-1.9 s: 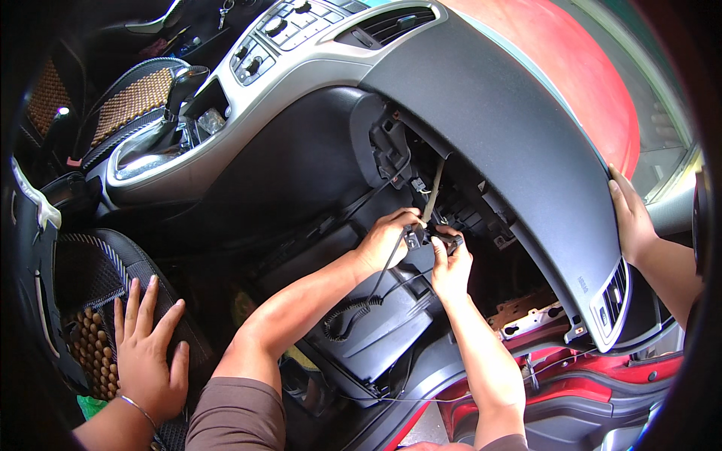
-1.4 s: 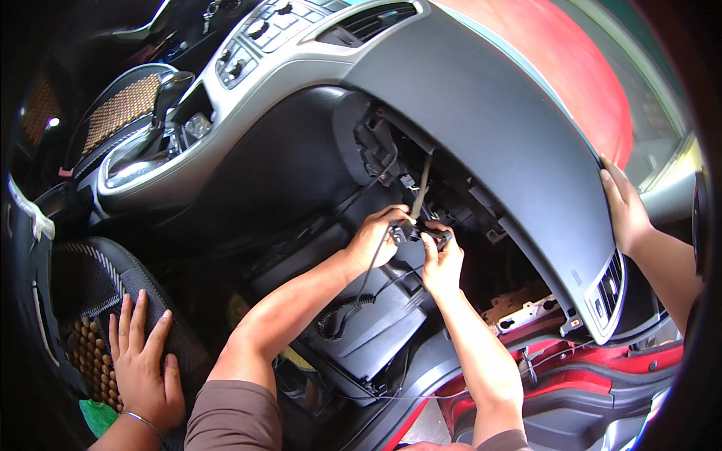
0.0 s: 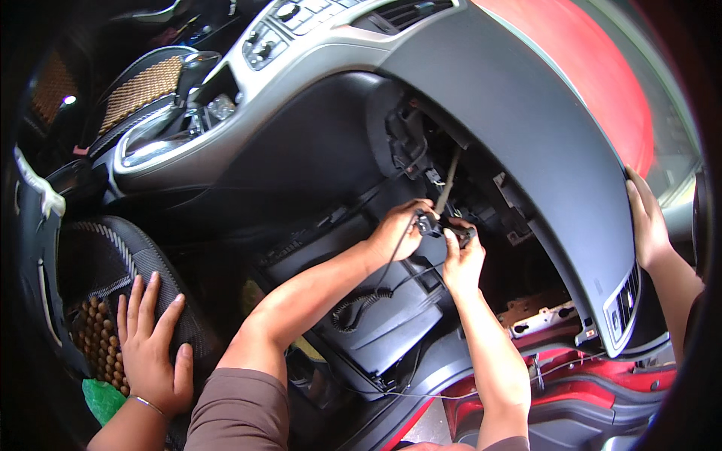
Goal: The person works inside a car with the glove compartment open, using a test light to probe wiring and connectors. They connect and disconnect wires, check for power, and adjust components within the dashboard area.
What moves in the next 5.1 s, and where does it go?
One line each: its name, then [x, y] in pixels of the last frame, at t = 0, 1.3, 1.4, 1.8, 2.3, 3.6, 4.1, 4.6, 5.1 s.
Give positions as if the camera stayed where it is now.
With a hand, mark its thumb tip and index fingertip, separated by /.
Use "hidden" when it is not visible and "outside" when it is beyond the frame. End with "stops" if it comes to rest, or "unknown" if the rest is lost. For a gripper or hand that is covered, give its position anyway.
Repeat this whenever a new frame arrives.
black test light with coiled cord: [426, 223] [394, 213] [392, 212] [387, 211] [385, 210] [396, 212] stops
black test lead clamp: [464, 235] [448, 233] [447, 233] [446, 232] [444, 232] [450, 234] stops
wiring harness connector: [441, 223] [426, 225] [425, 225] [423, 225] [421, 226] [427, 227] stops

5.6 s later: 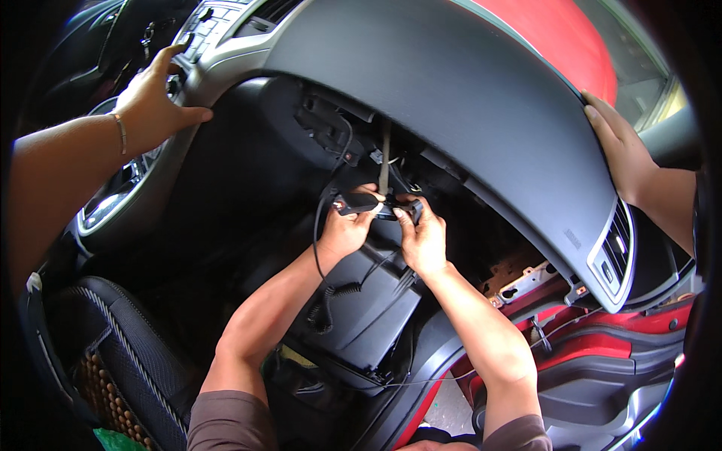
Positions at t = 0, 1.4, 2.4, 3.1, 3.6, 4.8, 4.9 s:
black test light with coiled cord: [357, 203] [363, 202] [347, 194] [345, 190] [334, 191] [343, 208] [343, 209]

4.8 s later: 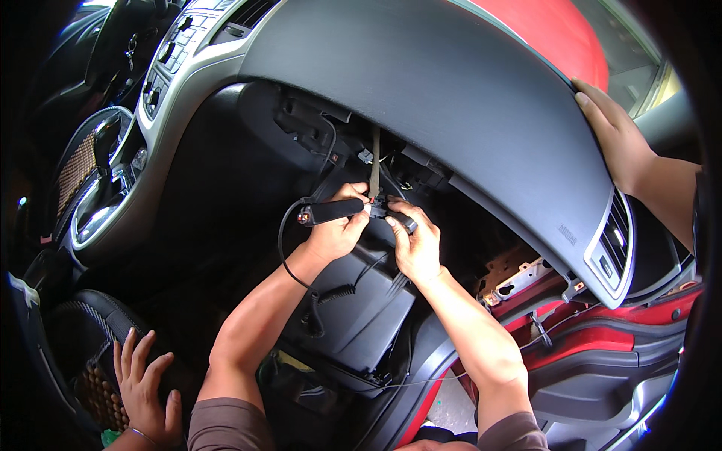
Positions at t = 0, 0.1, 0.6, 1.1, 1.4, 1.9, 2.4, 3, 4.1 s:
black test lead clamp: [403, 221] [404, 221] [406, 220] [409, 218] [412, 217] [408, 218] [401, 213] [411, 212] [419, 197]
right hand: [388, 219]/[392, 206] [388, 219]/[392, 205] [389, 220]/[393, 206] [390, 219]/[395, 206] [393, 219]/[397, 205] [391, 218]/[395, 204] [388, 214]/[390, 201] [391, 215]/[395, 201] [393, 204]/[394, 196]

